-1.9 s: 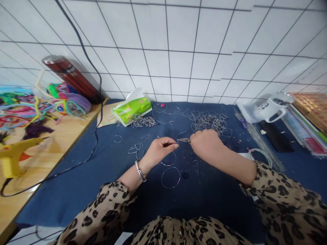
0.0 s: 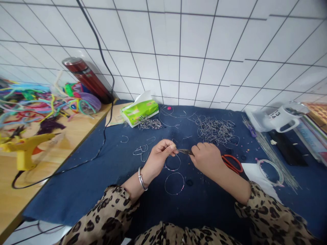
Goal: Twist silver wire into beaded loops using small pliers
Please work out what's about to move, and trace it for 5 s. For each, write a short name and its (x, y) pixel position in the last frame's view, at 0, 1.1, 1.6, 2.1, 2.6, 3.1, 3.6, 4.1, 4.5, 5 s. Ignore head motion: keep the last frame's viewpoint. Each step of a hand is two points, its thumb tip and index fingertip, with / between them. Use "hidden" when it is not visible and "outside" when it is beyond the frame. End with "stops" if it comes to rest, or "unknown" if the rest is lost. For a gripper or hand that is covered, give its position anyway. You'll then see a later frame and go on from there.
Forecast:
small pliers: (188, 152) (187, 153) (186, 151) (186, 152) (185, 152) (185, 152) (193, 147) (191, 151) stops
left hand: (175, 146)/(175, 147) (174, 147)/(175, 149) (174, 146)/(174, 148) (174, 146)/(174, 148) (172, 146)/(172, 148) (173, 147)/(173, 149) (173, 145)/(174, 147) (180, 155)/(180, 157) (172, 155)/(174, 154) (172, 155)/(175, 157)
right hand: (192, 153)/(196, 154) (192, 154)/(195, 155) (193, 152)/(195, 154) (191, 153)/(194, 154) (186, 154)/(190, 156) (186, 153)/(191, 155) (189, 149)/(192, 151) (186, 153)/(187, 157) (187, 152)/(190, 155) (186, 153)/(187, 155)

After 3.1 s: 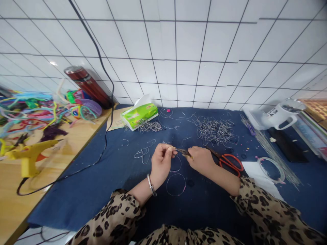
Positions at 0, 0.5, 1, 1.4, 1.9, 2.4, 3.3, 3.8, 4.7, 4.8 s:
small pliers: (185, 152) (193, 148) (191, 152) (190, 151) (190, 152) (189, 154) (189, 153) (189, 153) (186, 158) (186, 158)
bent silver wire piece: (175, 149) (174, 148) (180, 153) (175, 152) (177, 152) (179, 154) (180, 154) (179, 154) (176, 158) (176, 158)
beaded wire hoop: (174, 164) (174, 164) (174, 164) (174, 164) (177, 165) (180, 168) stops
left hand: (172, 148)/(173, 150) (172, 146)/(174, 148) (180, 156)/(181, 157) (173, 156)/(174, 155) (173, 156)/(176, 158) (175, 159)/(179, 161) (177, 159)/(182, 157) (178, 155)/(180, 157) stops

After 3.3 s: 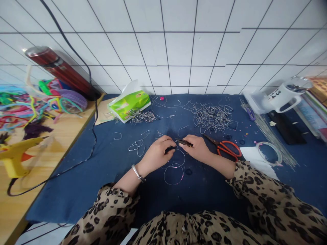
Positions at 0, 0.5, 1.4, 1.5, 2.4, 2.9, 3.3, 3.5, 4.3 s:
left hand: (173, 150)/(178, 147) (173, 145)/(176, 147) (171, 145)/(173, 146) (171, 145)/(173, 146) (171, 145)/(173, 148) (172, 146)/(173, 149) (171, 146)/(173, 149) (172, 147)/(174, 149) (168, 139)/(169, 142)
right hand: (182, 145)/(182, 145) (181, 145)/(181, 143) (188, 147)/(190, 147) (189, 146)/(190, 147) (189, 145)/(190, 147) (187, 146)/(190, 147) (188, 146)/(189, 147) (188, 146)/(189, 147) (187, 144)/(190, 144)

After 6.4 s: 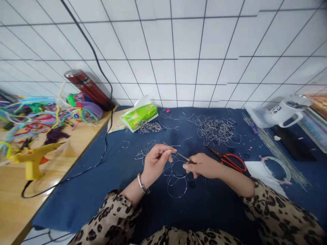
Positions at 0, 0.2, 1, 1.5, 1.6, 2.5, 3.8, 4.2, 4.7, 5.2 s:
left hand: (171, 152)/(171, 150) (171, 153)/(172, 150) (172, 153)/(173, 151) (173, 154)/(171, 153) (173, 155)/(171, 153) (175, 156)/(172, 154) (177, 153)/(175, 154) (177, 155)/(175, 155) (177, 153)/(174, 154) (177, 152)/(174, 153)
right hand: (185, 166)/(189, 173) (184, 166)/(188, 174) (183, 167)/(187, 174) (180, 170)/(184, 177) (179, 170)/(183, 176) (182, 167)/(187, 171) (193, 154)/(195, 156) (193, 156)/(195, 158) (194, 155)/(194, 157) (195, 154)/(195, 156)

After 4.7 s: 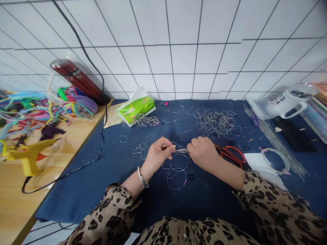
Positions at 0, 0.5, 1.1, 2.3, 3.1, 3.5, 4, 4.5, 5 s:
small pliers: (184, 151) (185, 149) (187, 145) (187, 144) (187, 144) (186, 145) (186, 145) (186, 146) (187, 148)
left hand: (175, 146)/(172, 148) (175, 145)/(172, 147) (173, 144)/(172, 145) (179, 147)/(180, 150) stops
right hand: (193, 148)/(193, 150) (194, 147)/(194, 149) (194, 144)/(195, 146) (195, 143)/(196, 145) (193, 142)/(195, 143) (193, 142)/(195, 144) (192, 142)/(195, 144) (191, 144)/(195, 146) (192, 146)/(194, 148)

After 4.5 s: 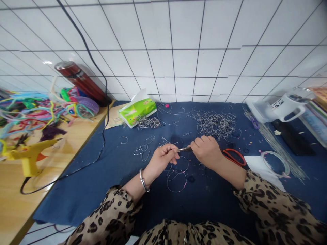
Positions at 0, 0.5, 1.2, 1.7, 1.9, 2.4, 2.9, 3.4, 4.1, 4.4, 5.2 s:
small pliers: (187, 148) (187, 150) (184, 145) (179, 142) (184, 138) (181, 142) (180, 142) (180, 141) (180, 142) stops
bent silver wire piece: (176, 150) (176, 150) (171, 145) (167, 143) stops
left hand: (177, 151)/(179, 153) (177, 149)/(178, 153) (173, 146)/(177, 148) (168, 144)/(172, 144) (169, 145)/(173, 143) (169, 144)/(173, 142) (170, 146)/(174, 143) (170, 146)/(174, 141) (170, 147)/(173, 142) stops
right hand: (192, 146)/(196, 148) (192, 148)/(195, 150) (190, 142)/(194, 144) (187, 141)/(188, 143) (189, 140)/(191, 141) (185, 142)/(189, 143) (186, 141)/(189, 143) (187, 139)/(189, 142) (187, 142)/(188, 143) (188, 142)/(189, 144) (181, 148)/(186, 148)

